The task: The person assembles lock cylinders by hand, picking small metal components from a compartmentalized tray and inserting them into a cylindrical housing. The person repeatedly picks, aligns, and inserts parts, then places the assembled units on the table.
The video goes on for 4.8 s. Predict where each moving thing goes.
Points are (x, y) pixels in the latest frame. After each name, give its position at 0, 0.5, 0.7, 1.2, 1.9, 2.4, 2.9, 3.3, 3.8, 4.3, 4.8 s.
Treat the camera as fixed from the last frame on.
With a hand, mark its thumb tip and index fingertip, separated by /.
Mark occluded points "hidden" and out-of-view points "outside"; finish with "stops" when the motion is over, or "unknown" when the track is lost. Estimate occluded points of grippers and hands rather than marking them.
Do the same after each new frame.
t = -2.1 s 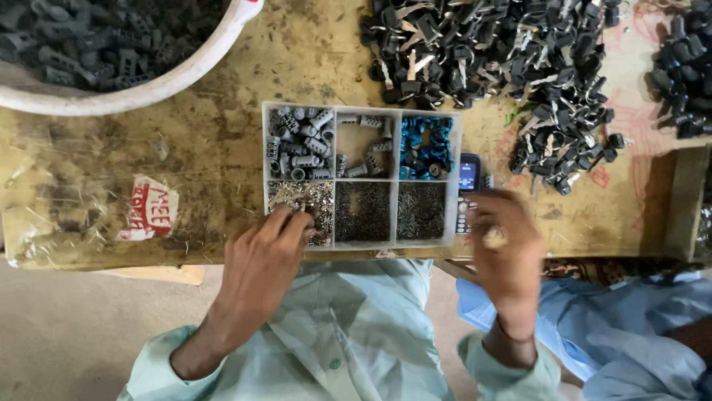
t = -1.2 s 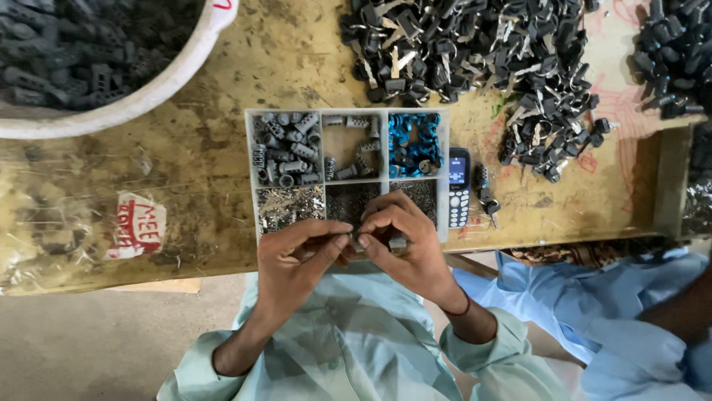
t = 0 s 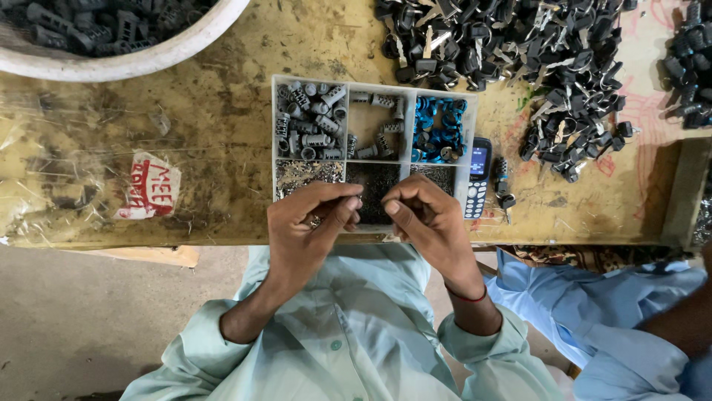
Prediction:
small silver lock plate: (359, 198) (378, 209) (379, 210) (381, 216) (381, 234) (372, 228) (376, 231) (376, 226) (380, 225) stops
left hand: (352, 203)/(357, 188) (370, 213)/(374, 197) (370, 215)/(373, 198) (370, 220)/(379, 202) (369, 238)/(382, 224) (359, 236)/(363, 223) (369, 236)/(372, 229) (369, 228)/(375, 223) (372, 225)/(377, 222) (374, 228)/(379, 223) (376, 229)/(380, 225)
right hand: (390, 205)/(389, 206) (390, 210)/(388, 211) (389, 209)/(386, 208) (392, 222)/(388, 216) (385, 241)/(387, 228) (381, 238)/(382, 221) (385, 232)/(388, 208) (401, 229)/(401, 216) (427, 213)/(431, 206) (422, 206)/(425, 199) (417, 211)/(423, 202)

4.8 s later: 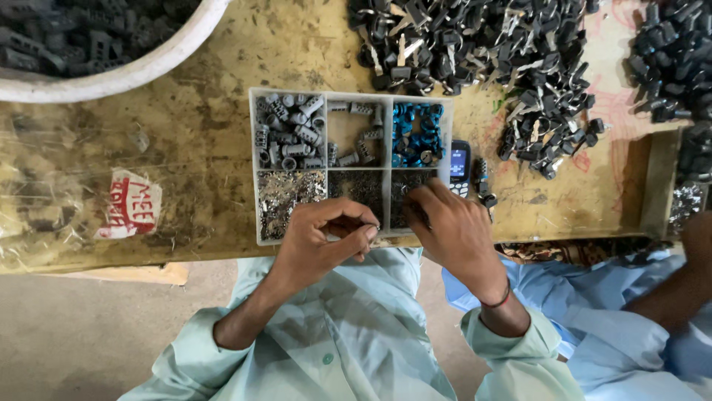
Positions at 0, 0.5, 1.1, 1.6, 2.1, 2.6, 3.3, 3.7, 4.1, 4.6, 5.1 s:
small silver lock plate: (376, 228) (379, 228) (379, 231) (387, 236) (384, 233) (392, 238) (387, 233) (389, 234) (381, 247) (368, 240) (379, 239)
left hand: (369, 230)/(372, 226) (374, 232)/(377, 228) (369, 233)/(375, 227) (378, 240)/(382, 233) (377, 234)/(381, 228) (384, 242)/(387, 240) (375, 233)/(382, 229) (376, 234)/(382, 227) (376, 248)/(380, 240) (360, 245)/(362, 242) (370, 243)/(372, 240)
right hand: (408, 211)/(413, 201) (421, 205)/(426, 195) (423, 207)/(427, 200) (397, 233)/(405, 226) (445, 201)/(449, 199) (401, 235)/(401, 227) (393, 237)/(404, 230) (393, 239)/(402, 230) (398, 244)/(393, 248) (383, 136)/(382, 123) (380, 126)/(382, 108)

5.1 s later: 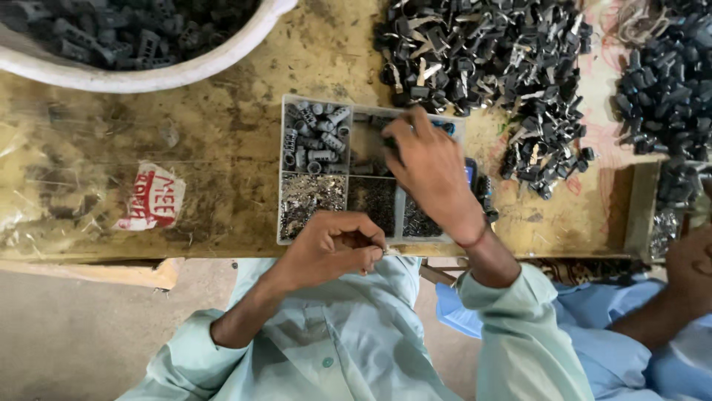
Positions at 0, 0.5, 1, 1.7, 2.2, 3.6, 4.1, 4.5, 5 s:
pair of black keys with attached lock cylinder: (488, 199) (488, 199) (488, 199) (488, 199) hidden (514, 216) (392, 226) (387, 234) hidden
grey slotted lock cylinder: (389, 145) (394, 223) (392, 239) (382, 232) (377, 222) (389, 241) (369, 241) (376, 255) hidden
blue lock cap: hidden hidden hidden hidden (434, 155) (401, 243) (380, 242) (388, 258) hidden
left hand: (377, 254)/(378, 252) (367, 243)/(373, 240) (378, 243)/(371, 245) (388, 242)/(383, 226) (368, 227)/(373, 222) (398, 251)/(403, 229) (374, 254)/(375, 230) (383, 268)/(379, 253) (324, 228)/(319, 219)
right hand: (390, 149)/(393, 133) (393, 233)/(387, 209) (405, 239)/(391, 221) (389, 255)/(392, 222) (434, 158)/(441, 147) (507, 217)/(523, 210) (375, 266)/(402, 219) (378, 286)/(399, 240) (390, 215)/(393, 200)

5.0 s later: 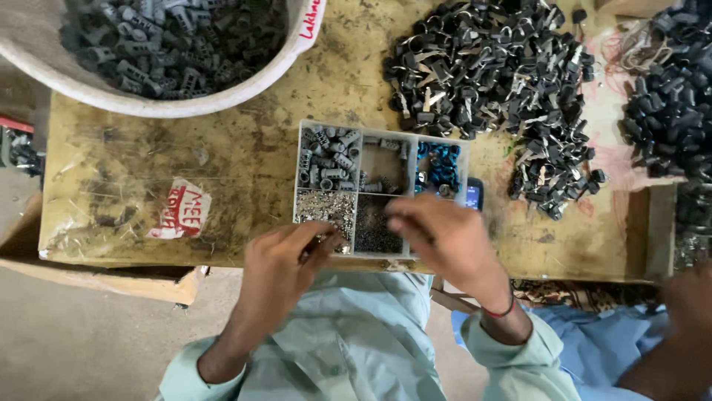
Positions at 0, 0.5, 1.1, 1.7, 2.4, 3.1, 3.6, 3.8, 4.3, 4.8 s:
small silver lock plate: hidden (329, 237) (324, 235) (393, 251) (386, 257) (385, 254) (384, 255) (385, 253) stops
left hand: (333, 243)/(329, 234) (327, 244)/(319, 237) (321, 237)/(321, 228) (381, 250)/(385, 240) (377, 259)/(380, 243) (372, 256)/(376, 244) (373, 257)/(378, 246) (374, 256)/(380, 243) (379, 264)/(383, 246) (381, 254)/(385, 246)
right hand: (395, 230)/(397, 217) (384, 245)/(386, 232) (384, 236)/(386, 228) (403, 249)/(396, 254) (395, 258)/(393, 257) (397, 256)/(391, 251) (400, 248)/(399, 239) (392, 258)/(392, 250) (399, 262)/(403, 251) (432, 245)/(437, 238)

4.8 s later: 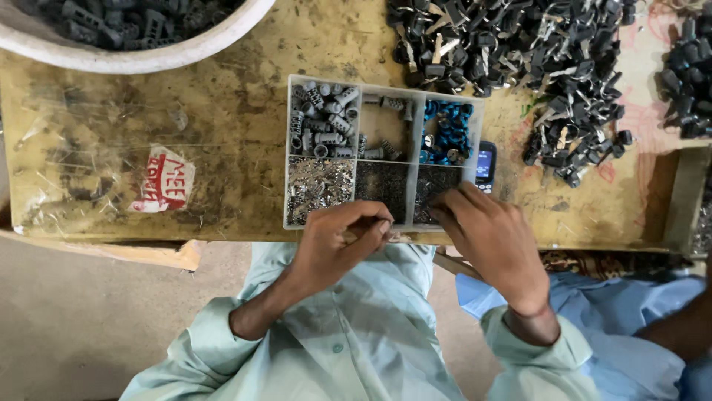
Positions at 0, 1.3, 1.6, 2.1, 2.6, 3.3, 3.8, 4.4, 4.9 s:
grey slotted lock cylinder: (393, 104) (393, 104) (393, 104) (393, 104) (393, 104) (387, 102) (392, 133) (399, 175) (398, 221)
left hand: (381, 225)/(386, 216) (389, 217)/(397, 215) (389, 228)/(397, 224) (383, 227)/(392, 219) (382, 240)/(384, 237) (383, 230)/(386, 228) (379, 223)/(386, 224) (377, 215)/(383, 216) (384, 226)/(380, 228)
right hand: (436, 215)/(442, 207) (403, 231)/(414, 220) (411, 231)/(411, 227) (399, 231)/(415, 227) (395, 253)/(400, 235) (402, 117)/(401, 104) (405, 123)/(409, 111) (403, 190)/(399, 162) (412, 221)/(394, 202)

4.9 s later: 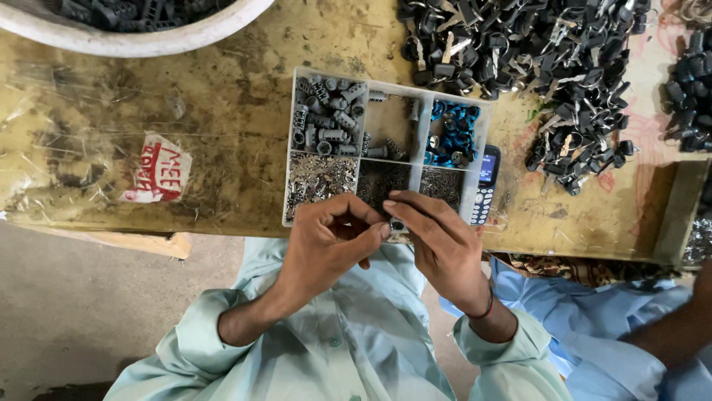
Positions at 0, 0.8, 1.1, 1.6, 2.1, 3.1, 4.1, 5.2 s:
grey slotted lock cylinder: (397, 224) (385, 224) (394, 230) (401, 224) (390, 234) (380, 224) hidden (527, 179)
blue lock cap: hidden hidden (459, 118) (413, 225) (393, 239) (388, 225) hidden (528, 187)
pair of black-headed keys: hidden hidden hidden hidden hidden (540, 175) (531, 217) (529, 207)
left hand: (381, 228)/(377, 229) (383, 232)/(384, 216) (387, 232)/(391, 227) (374, 239)/(402, 229) (365, 252)/(391, 237) (389, 234)/(397, 211) (381, 250)/(392, 214) (305, 213)/(311, 196)
right hand: (409, 223)/(393, 204) (403, 243)/(395, 206) (460, 124)/(464, 118) (428, 228)/(417, 213) (408, 241)/(419, 210) (526, 180)/(536, 172) (506, 214)/(522, 199) (377, 214)/(383, 206)

